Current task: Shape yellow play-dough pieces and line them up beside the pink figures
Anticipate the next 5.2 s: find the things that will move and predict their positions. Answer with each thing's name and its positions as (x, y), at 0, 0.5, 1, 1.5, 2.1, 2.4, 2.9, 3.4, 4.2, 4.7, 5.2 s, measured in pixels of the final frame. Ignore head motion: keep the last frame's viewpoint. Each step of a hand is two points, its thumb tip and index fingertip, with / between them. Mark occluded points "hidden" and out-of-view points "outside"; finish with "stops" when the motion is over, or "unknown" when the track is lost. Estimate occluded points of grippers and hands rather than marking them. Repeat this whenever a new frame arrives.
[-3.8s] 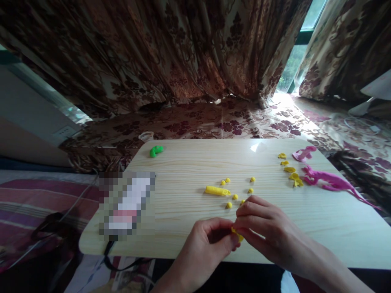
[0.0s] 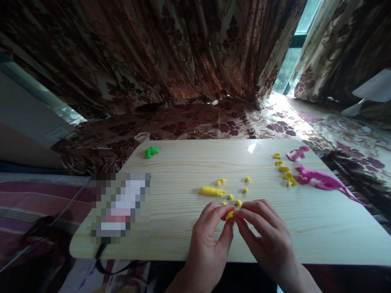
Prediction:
yellow play-dough petal: (230, 216) (231, 220) (230, 223) (229, 225) (260, 212) (295, 199) (299, 193) (306, 194) (310, 203) (311, 203) (305, 187)
left hand: (232, 220)/(237, 209) (233, 224)/(238, 213) (231, 226)/(238, 214) (233, 228)/(242, 216) (262, 222)/(261, 204) (287, 201)/(293, 200) (293, 194)/(295, 198) (299, 196)/(300, 195) (308, 204)/(306, 202) (309, 202)/(310, 203) (296, 200)/(294, 201)
right hand: (241, 222)/(235, 217) (241, 223)/(230, 219) (240, 223)/(226, 217) (241, 225)/(225, 223) (271, 217)/(270, 216) (304, 203)/(301, 204) (307, 198)/(304, 200) (313, 199)/(311, 202) (316, 207)/(313, 212) (320, 208)/(315, 200) (313, 187)/(306, 189)

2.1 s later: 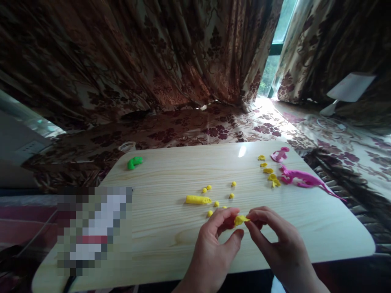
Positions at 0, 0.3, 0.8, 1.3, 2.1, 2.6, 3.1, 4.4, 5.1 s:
yellow play-dough petal: (241, 220) (277, 202) (283, 194) (289, 195) (289, 205) (290, 204) (287, 188) (283, 190) (281, 210)
left hand: (242, 231)/(242, 212) (270, 205)/(275, 203) (277, 196)/(278, 200) (282, 198)/(282, 197) (287, 206)/(285, 204) (288, 204)/(289, 205) (276, 203)/(275, 204) (270, 198)/(272, 198) (278, 204)/(282, 203)
right hand: (250, 225)/(249, 224) (284, 205)/(282, 206) (290, 199)/(287, 201) (294, 199)/(293, 203) (294, 209)/(292, 214) (298, 209)/(293, 202) (293, 188)/(288, 190) (290, 192)/(285, 191) (291, 216)/(283, 207)

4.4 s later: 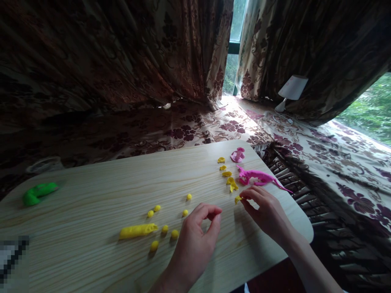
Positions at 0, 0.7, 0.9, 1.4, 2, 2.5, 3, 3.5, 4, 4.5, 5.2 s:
yellow play-dough petal: (238, 199) (227, 234) (225, 242) (222, 253) (224, 241) (221, 232) (244, 199) (237, 196) (238, 196) (240, 200) (240, 200)
small yellow play-dough piece: (175, 234) (175, 234) (175, 234) (175, 234) (175, 234) (175, 234) (175, 234) (175, 234) (175, 234) (175, 234) (170, 259)
left hand: (220, 217)/(223, 215) (224, 229)/(231, 223) (225, 237)/(234, 234) (224, 243)/(234, 239) (218, 241)/(227, 237) (215, 236)/(223, 229) (235, 203)/(235, 199) (235, 198)/(238, 202) (237, 203)/(237, 202) (160, 228)/(162, 222) outside/(143, 284)
right hand: (244, 200)/(240, 200) (237, 241)/(227, 235) (238, 252)/(228, 251) (237, 259)/(217, 257) (235, 250)/(230, 245) (237, 248)/(232, 239) (251, 201)/(246, 200) (244, 196)/(242, 200) (245, 199)/(241, 195) (254, 223)/(249, 213) (169, 271)/(162, 276)

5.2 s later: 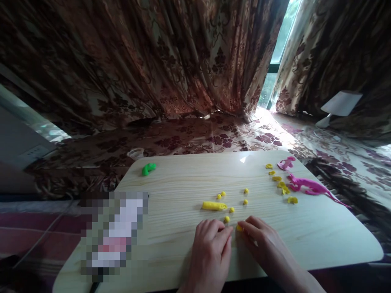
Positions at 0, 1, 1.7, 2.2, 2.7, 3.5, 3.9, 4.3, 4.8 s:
small yellow play-dough piece: (239, 228) hidden hidden (241, 221) (229, 223) (232, 228) (232, 226) (233, 227) (234, 235)
left hand: (227, 236)/(236, 231) (251, 245)/(252, 222) (242, 239)/(249, 219) (234, 241)/(245, 215) (231, 225)/(231, 224) (237, 230)/(237, 232) (236, 228)/(235, 233) (236, 229)/(232, 226) (237, 233)/(235, 236)
right hand: (246, 232)/(240, 235) (265, 226)/(254, 221) (267, 227)/(255, 217) (243, 222)/(234, 225) (235, 224)/(231, 226) (236, 227)/(234, 231) (236, 227)/(238, 240) stops

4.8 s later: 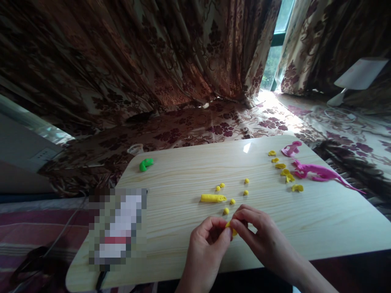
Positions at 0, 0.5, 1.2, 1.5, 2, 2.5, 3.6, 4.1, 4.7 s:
small yellow play-dough piece: (232, 229) (229, 224) (228, 221) (227, 221) (230, 222) (230, 222) (205, 208) (209, 224) (202, 213)
yellow play-dough log: (213, 199) (213, 199) (213, 199) (213, 199) (213, 199) (213, 199) (211, 201) (208, 209) (215, 208)
left hand: (234, 228)/(232, 230) (231, 223)/(231, 224) (232, 224)/(228, 220) (230, 223)/(228, 222) (235, 226)/(232, 226) (229, 224)/(230, 224) (203, 208)/(208, 206) (206, 226)/(213, 225) (201, 209)/(202, 206)
right hand: (234, 222)/(235, 235) (236, 223)/(237, 234) (235, 224)/(237, 234) (235, 223)/(235, 231) (236, 218)/(237, 228) (234, 224)/(236, 236) (219, 202)/(212, 200) (225, 197)/(223, 202) (223, 210)/(217, 205)

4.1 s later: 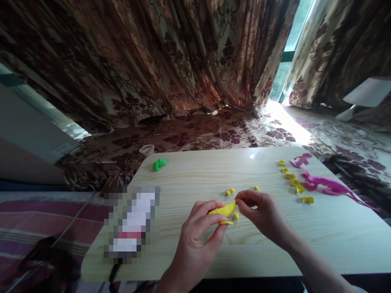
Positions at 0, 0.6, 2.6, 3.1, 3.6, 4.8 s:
small yellow play-dough piece: (226, 223) (217, 213) (230, 206) (227, 205) (223, 205) (232, 214)
yellow play-dough log: (222, 210) (230, 209) (216, 203) stops
left hand: (224, 225)/(231, 224) (216, 210)/(218, 207) (233, 210)/(237, 213) unknown
right hand: (239, 201)/(237, 205) (239, 212)/(233, 206) (223, 231)/(213, 223) (218, 253)/(202, 229) (228, 245)/(212, 230) (245, 225)/(236, 217)

